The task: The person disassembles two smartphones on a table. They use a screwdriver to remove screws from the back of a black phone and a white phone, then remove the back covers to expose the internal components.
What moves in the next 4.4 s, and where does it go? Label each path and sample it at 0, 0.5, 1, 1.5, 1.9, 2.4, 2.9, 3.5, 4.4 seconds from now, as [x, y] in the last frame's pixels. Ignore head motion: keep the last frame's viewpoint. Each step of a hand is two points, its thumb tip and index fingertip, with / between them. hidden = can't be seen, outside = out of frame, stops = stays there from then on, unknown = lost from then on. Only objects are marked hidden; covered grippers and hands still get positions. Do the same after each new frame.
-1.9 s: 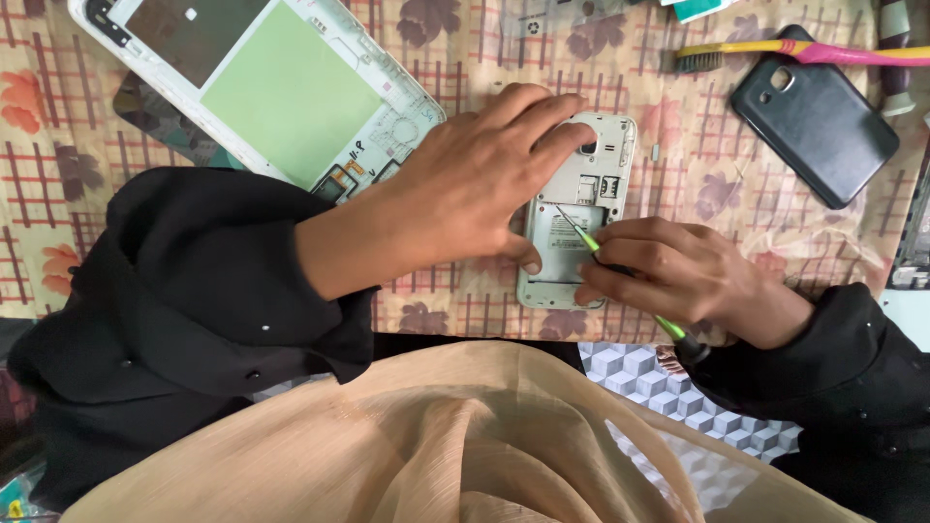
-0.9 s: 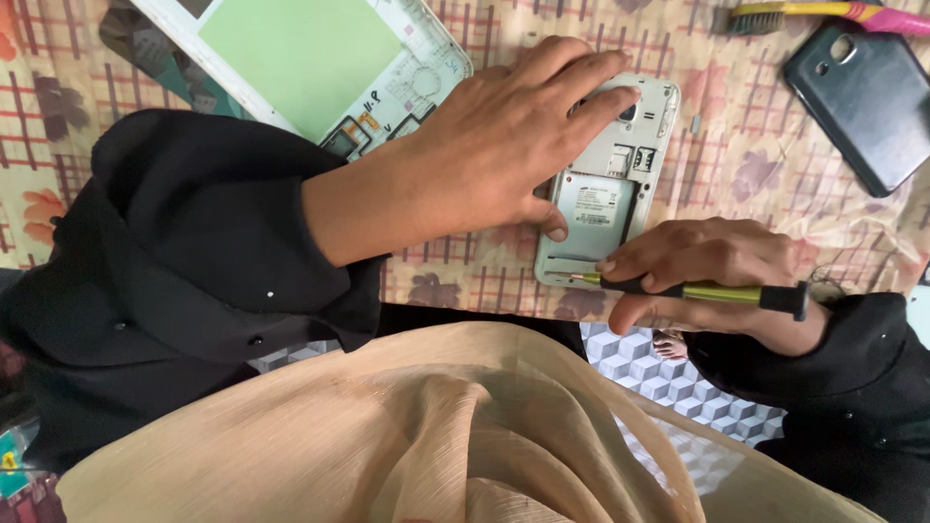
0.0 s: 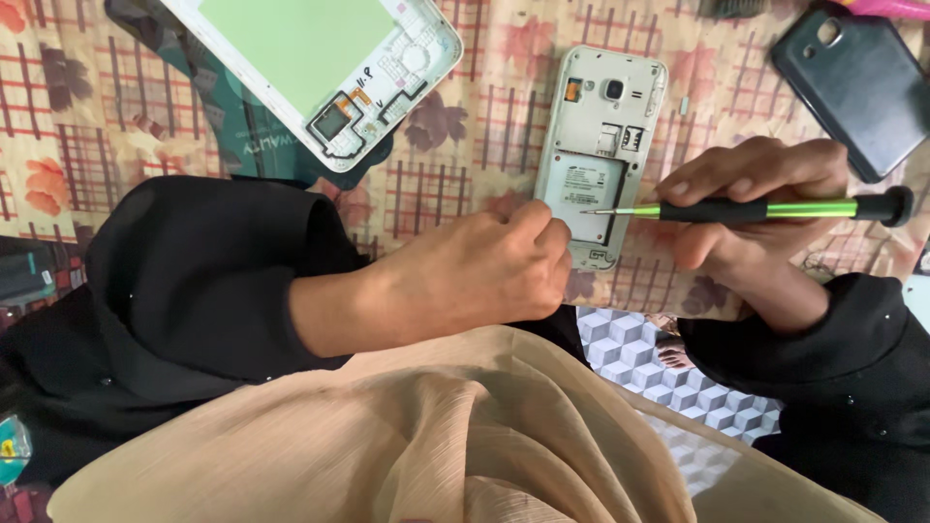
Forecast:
green and black screwdriver: [747, 211] [769, 196] [770, 201] [749, 210] [665, 252] [674, 233] [674, 222] [682, 219] [644, 247]
left hand: [520, 248]/[517, 249] [542, 239]/[529, 229] [542, 236]/[538, 221] [533, 269]/[568, 207] [529, 274]/[563, 220] [516, 258]/[524, 247] [530, 253]/[524, 229] [534, 246]/[541, 220] [532, 255]/[546, 219]
right hand: [677, 248]/[745, 178] [706, 229]/[771, 160] [698, 236]/[789, 157] [669, 252]/[879, 121] [797, 254]/[611, 246] [803, 235]/[649, 231] [774, 223]/[641, 218] [793, 230]/[646, 221] [760, 266]/[617, 244]

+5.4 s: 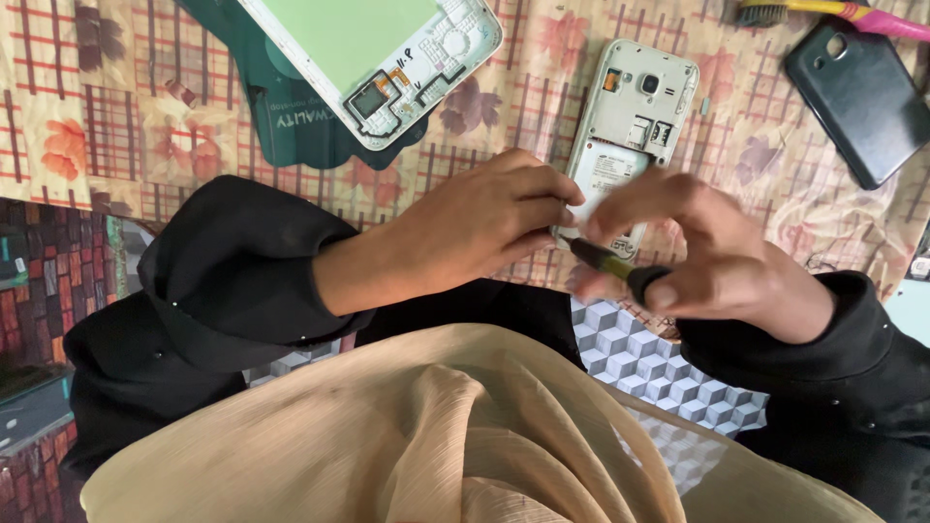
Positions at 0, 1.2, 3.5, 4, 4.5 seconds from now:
green and black screwdriver: [610, 264] [626, 257] [871, 151] [838, 145] [820, 149]
white smartphone with open back: [625, 150] [622, 148] [634, 172] stops
left hand: [551, 247]/[573, 221] [546, 245]/[552, 231] unknown
right hand: [602, 302]/[655, 281] [627, 256]/[682, 256] [795, 137]/[859, 120] [780, 146]/outside [759, 148]/outside

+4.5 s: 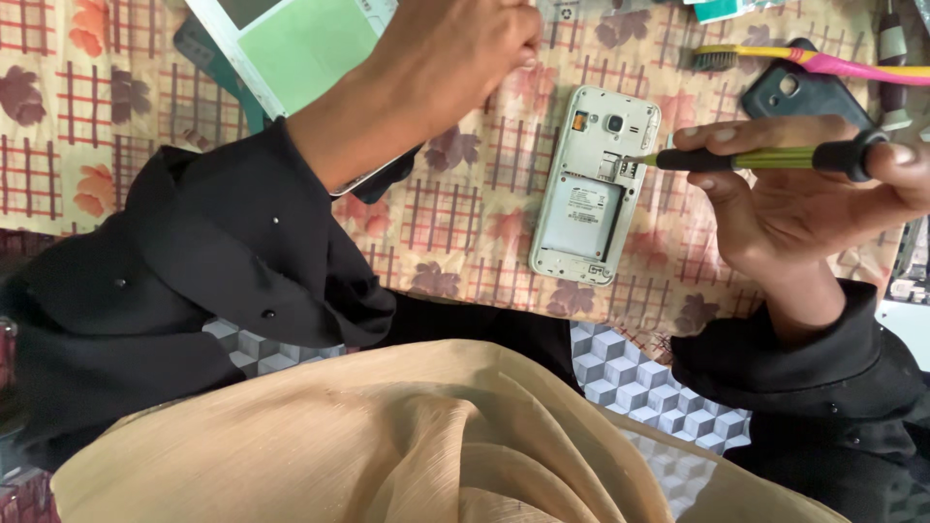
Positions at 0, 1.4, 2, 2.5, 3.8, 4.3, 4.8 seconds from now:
green and black screwdriver: [754, 158] [679, 297] [681, 299] [628, 304] [648, 292] [630, 263] [675, 264]
white smartphone with open back: [596, 185] [609, 167] [608, 170] [614, 167] stops
left hand: [526, 56]/[517, 48] [585, 288]/[589, 240] [584, 289]/[587, 241] [585, 288]/[599, 233] [579, 275]/[583, 250] [579, 280]/[585, 256] [575, 282]/[573, 260]
right hand: [707, 161]/[854, 157] [656, 322]/[761, 317] [664, 331]/[745, 318] [610, 346]/[648, 333] [627, 303]/[694, 304] [603, 265]/[615, 246] [651, 290]/[656, 237]

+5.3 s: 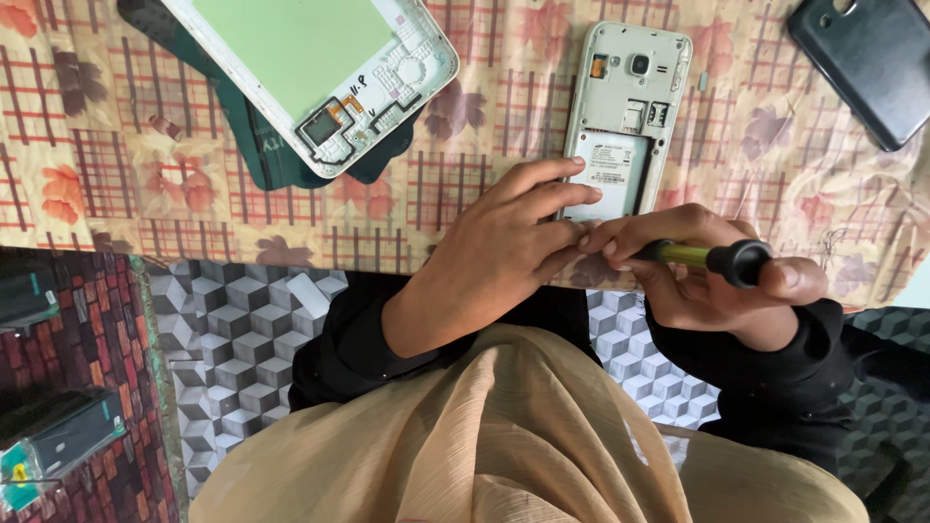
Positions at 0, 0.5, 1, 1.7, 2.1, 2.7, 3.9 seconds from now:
green and black screwdriver: [677, 254] [670, 270] [664, 273] [649, 278] [661, 261] [665, 261] [796, 244]
white smartphone with open back: [623, 135] [624, 134] [618, 135] [616, 134] [620, 134] [623, 131] [601, 139]
left hand: [584, 258]/[579, 238] [583, 258]/[590, 230] [560, 252]/[571, 233] [566, 254]/[568, 236] [569, 254]/[566, 240] [574, 262]/[571, 236] [597, 249]/[598, 224]
right hand: [685, 276]/[631, 248] [639, 290]/[719, 288] [648, 281]/[708, 272] [637, 316]/[682, 302] [647, 275]/[705, 277] [667, 260]/[731, 262] [726, 244]/[923, 236]

